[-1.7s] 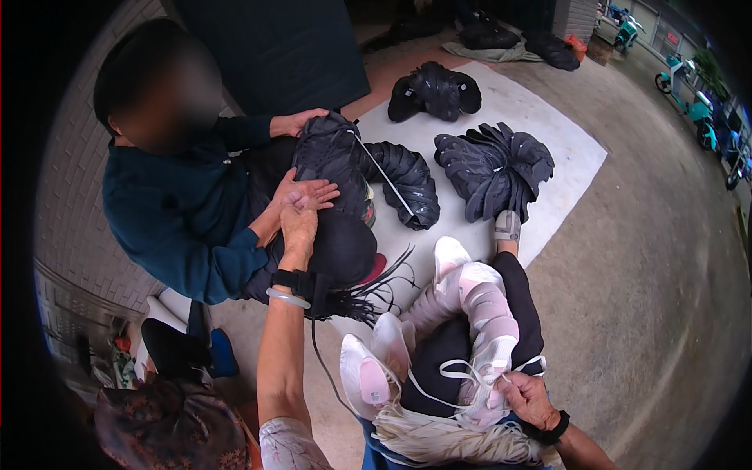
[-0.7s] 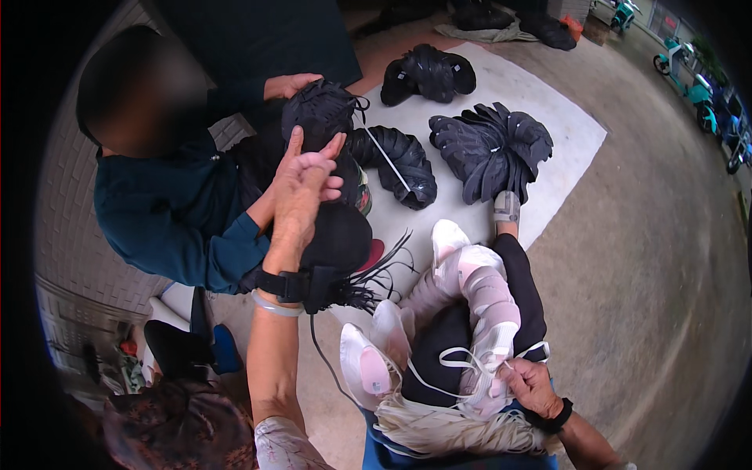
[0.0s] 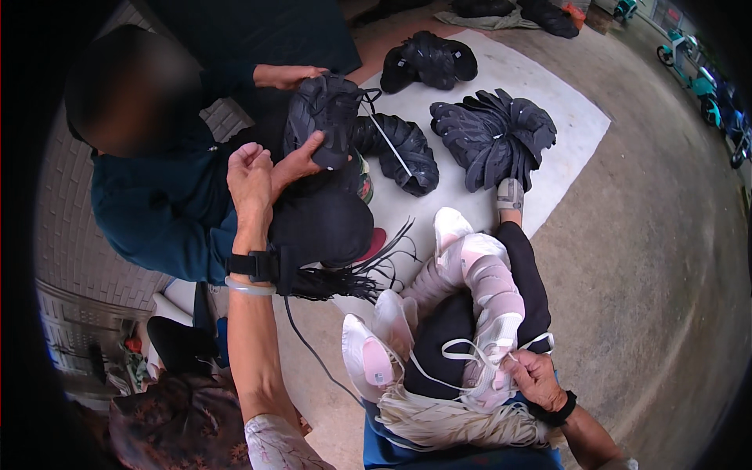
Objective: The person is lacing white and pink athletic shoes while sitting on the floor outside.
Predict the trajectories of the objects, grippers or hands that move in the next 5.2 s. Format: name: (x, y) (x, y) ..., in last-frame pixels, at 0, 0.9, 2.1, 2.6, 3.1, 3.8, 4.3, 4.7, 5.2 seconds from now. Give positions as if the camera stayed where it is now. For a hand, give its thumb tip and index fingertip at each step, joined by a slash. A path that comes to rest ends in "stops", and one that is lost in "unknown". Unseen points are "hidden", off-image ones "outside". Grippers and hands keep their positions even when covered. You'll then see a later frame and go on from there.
black shoe upper: (327, 120) (352, 129) (382, 263) (391, 231) (389, 222) (413, 194) (404, 179) (388, 166) (379, 160)
white and pink shoe upper: (491, 362) (493, 364) (493, 359) (483, 336) stops
left hand: (264, 152)/(258, 147) (313, 121)/(308, 135) (274, 250)/(308, 227) (298, 244)/(332, 208) (305, 257)/(348, 222) (359, 174)/(363, 172) (346, 165)/(352, 165) (334, 168)/(342, 162) (327, 165)/(340, 160)
right hand: (509, 363)/(504, 370) (509, 368)/(503, 370) (506, 367)/(511, 355) (455, 288)/(452, 284) (420, 225)/(413, 219) (428, 208)/(424, 194) (423, 168)/(439, 151) (419, 165)/(435, 149) (397, 255)/(393, 201)

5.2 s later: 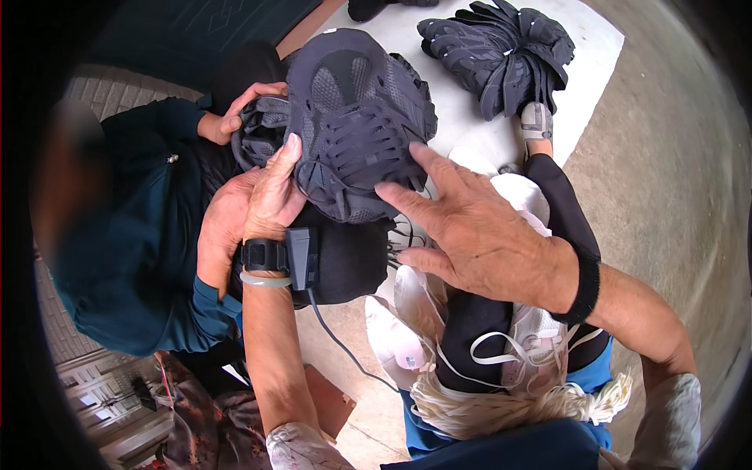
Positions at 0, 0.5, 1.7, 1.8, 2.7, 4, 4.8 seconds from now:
black shoe upper: (355, 127) (335, 117) (335, 105) (350, 122) (342, 126) (385, 158) (371, 141)
left hand: (290, 136)/(309, 120) (287, 133)/(287, 104) (275, 140)/(294, 129) (283, 134)/(307, 126) (278, 135)/(301, 129) (373, 61)/(418, 61) (318, 285)/(318, 278)
right hand: (414, 249)/(394, 175) (370, 245)/(361, 143) (390, 313)/(339, 242) outside/(379, 461) (394, 375)/(345, 308) unknown

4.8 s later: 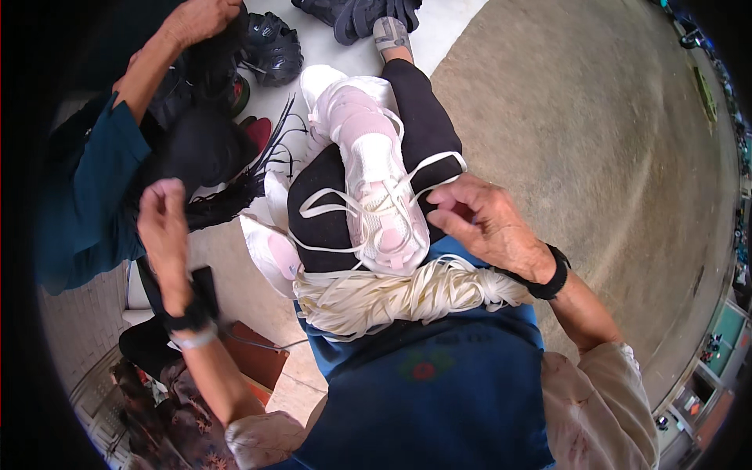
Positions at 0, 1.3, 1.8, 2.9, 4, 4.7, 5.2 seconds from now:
white and pink shoe upper: (384, 206) (385, 193) (383, 188) (388, 204) stops
white shoelace: (376, 206) (374, 208) (369, 212) (377, 243) (394, 204) (386, 206) (381, 214)
left hand: (178, 186)/(180, 183) (324, 231)/(305, 198) (355, 216)/(350, 205) (376, 252)/(366, 259) (355, 256)/(353, 262) (379, 281)/(370, 281) (382, 288)/(372, 284)
right hand: (436, 220)/(438, 202) (396, 249)/(384, 229) (392, 256)/(382, 242) (334, 432)/(328, 417) (439, 199)/(429, 196) (442, 215)/(431, 203) (393, 263)/(384, 249)

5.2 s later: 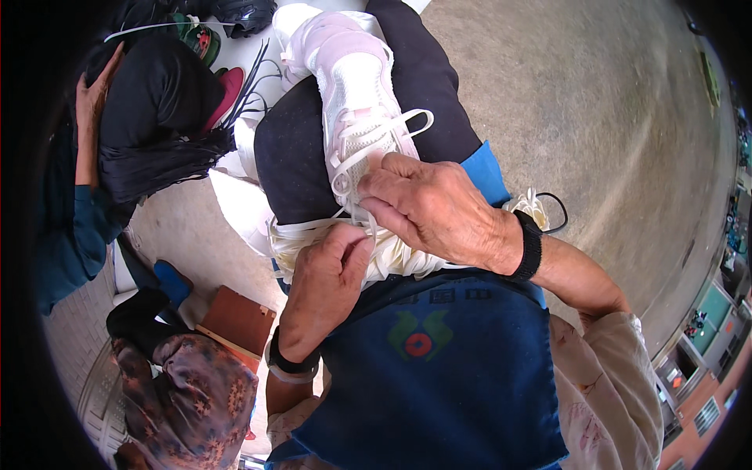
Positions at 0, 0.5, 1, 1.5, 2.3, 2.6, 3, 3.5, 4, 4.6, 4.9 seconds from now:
white shoelace: (362, 153) (357, 159) (371, 197) (362, 167) (373, 139) (380, 146) (382, 144) (378, 135) (371, 158) (368, 163) (353, 169)
left hand: (367, 241)/(354, 236) (355, 221)/(345, 219) (421, 335)/(404, 338) (337, 198)/(336, 190) (350, 161)/(339, 161) (349, 161)/(337, 163) (377, 207)/(349, 217) (376, 183)/(359, 199) (320, 236)/(319, 246) (280, 266)/(277, 271) (255, 275)/(254, 278)
right hand: (378, 211)/(367, 194) (381, 197)/(377, 167) (386, 213)/(381, 186) (376, 209)/(379, 195) (405, 135)/(395, 113) (422, 147)/(422, 150) (424, 144)/(412, 138) (420, 136)/(414, 124) (411, 155)/(409, 145) (405, 146)/(408, 139) (410, 154)/(414, 145)

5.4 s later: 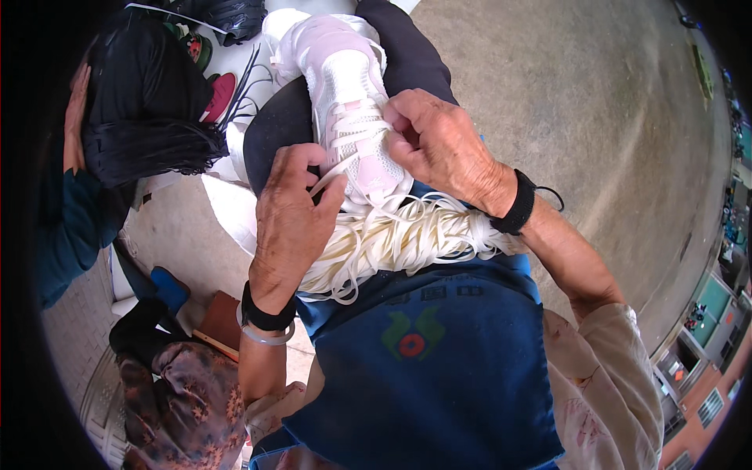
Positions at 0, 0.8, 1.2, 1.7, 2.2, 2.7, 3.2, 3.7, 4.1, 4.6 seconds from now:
white and pink shoe upper: (358, 132) (360, 132) (356, 136) (362, 147) (357, 133) (350, 131) (360, 144) stops
white shoelace: (350, 155) (352, 157) (353, 150) (370, 161) (362, 136) (353, 143) (267, 179) (346, 147) (349, 156) (344, 165)
left hand: (338, 179)/(322, 157) (335, 173)/(338, 160) (325, 206)/(337, 190) (358, 184)/(344, 179) (350, 176)/(351, 168) (332, 191)/(340, 169) (181, 141)/(177, 126) (320, 165)/(314, 144) (338, 198)/(328, 202) (357, 192)/(344, 209)
right hand: (394, 135)/(395, 118) (396, 160)/(385, 140) (399, 174)/(380, 153) (409, 175)/(390, 150) (410, 174)/(387, 149) (406, 173)/(383, 151) (395, 129)/(383, 19) (428, 117)/(429, 70) (477, 53)/(449, 38) (495, 42)/(457, 44)

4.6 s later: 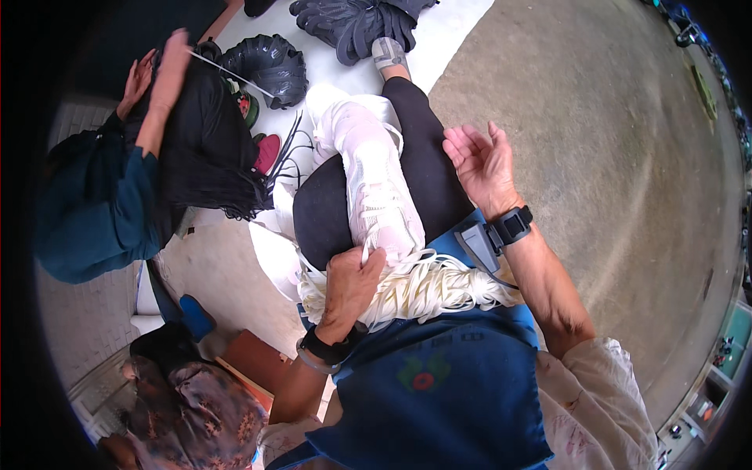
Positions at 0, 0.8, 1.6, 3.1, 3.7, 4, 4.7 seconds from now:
white and pink shoe upper: (385, 214) (377, 207) (379, 197) (383, 209) stops
white shoelace: (371, 229) (372, 241) (366, 271) (386, 247) (383, 223) (361, 245) (357, 235)
left hand: (381, 252)/(370, 266) (363, 282)/(364, 270) (357, 325)/(369, 315) (346, 258)/(360, 250) (306, 271)/(306, 267) (267, 261)/(258, 237) (329, 237)/(333, 235)
right hand: (491, 121)/(462, 126) (394, 236)/(382, 223) (376, 254)/(368, 243) (505, 161)/(439, 235) (458, 165)/(414, 185) (409, 225)/(396, 226) (401, 266)/(387, 248)

